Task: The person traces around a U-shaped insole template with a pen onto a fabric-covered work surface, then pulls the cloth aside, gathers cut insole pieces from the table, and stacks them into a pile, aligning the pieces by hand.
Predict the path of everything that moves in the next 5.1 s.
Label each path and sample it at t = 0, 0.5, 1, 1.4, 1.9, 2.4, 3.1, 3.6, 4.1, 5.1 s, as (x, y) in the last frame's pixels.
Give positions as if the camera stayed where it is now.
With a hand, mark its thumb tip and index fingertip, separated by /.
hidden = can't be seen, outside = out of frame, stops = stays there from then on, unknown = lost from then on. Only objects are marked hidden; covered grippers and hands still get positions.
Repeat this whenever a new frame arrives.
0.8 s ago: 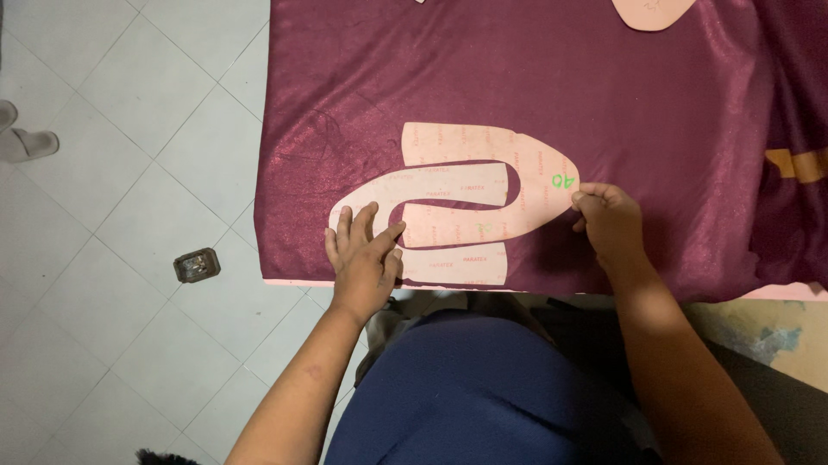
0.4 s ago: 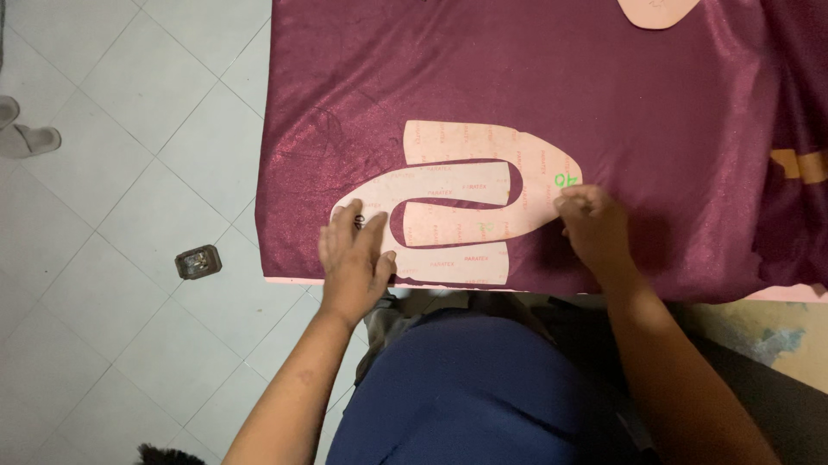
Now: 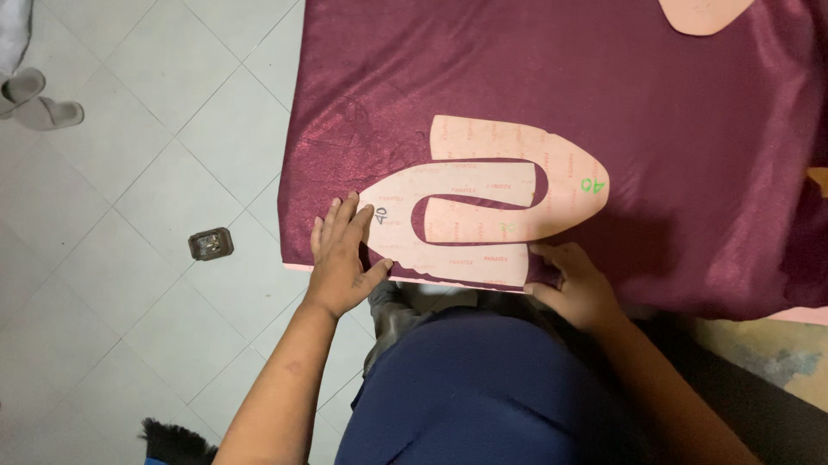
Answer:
left hand: (390, 265)/(369, 208) (389, 264)/(369, 209) (394, 264)/(372, 211) (394, 264)/(372, 212) (396, 261)/(383, 214) (423, 257)/(421, 219) (431, 246)/(426, 217) (429, 242)/(425, 216) (415, 238)/(425, 215) (405, 239)/(423, 216)
right hand: (527, 288)/(534, 247) (528, 287)/(530, 249) (529, 287)/(533, 246) (531, 287)/(531, 246) (583, 248)/(576, 224) (587, 224)/(615, 193) (587, 218)/(611, 186) stops

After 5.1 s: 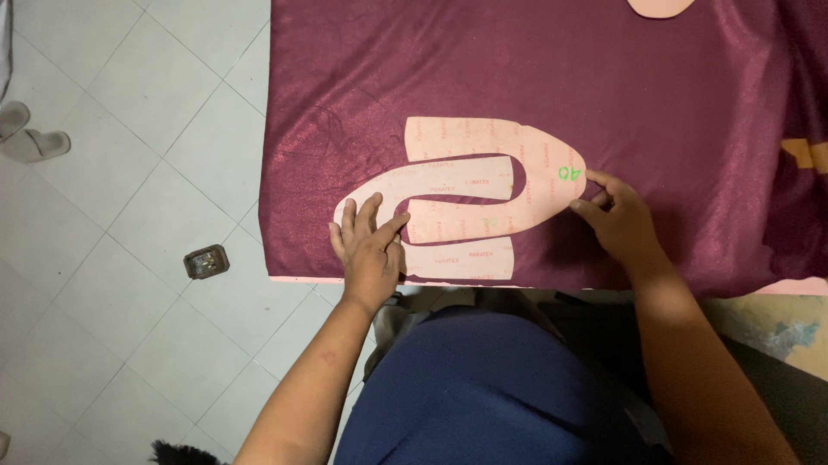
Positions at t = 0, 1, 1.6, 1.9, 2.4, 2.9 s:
left hand: (392, 243)/(407, 219) (393, 252)/(393, 214) (365, 261)/(352, 216) stops
right hand: (574, 205)/(588, 173) (514, 270)/(519, 238) stops

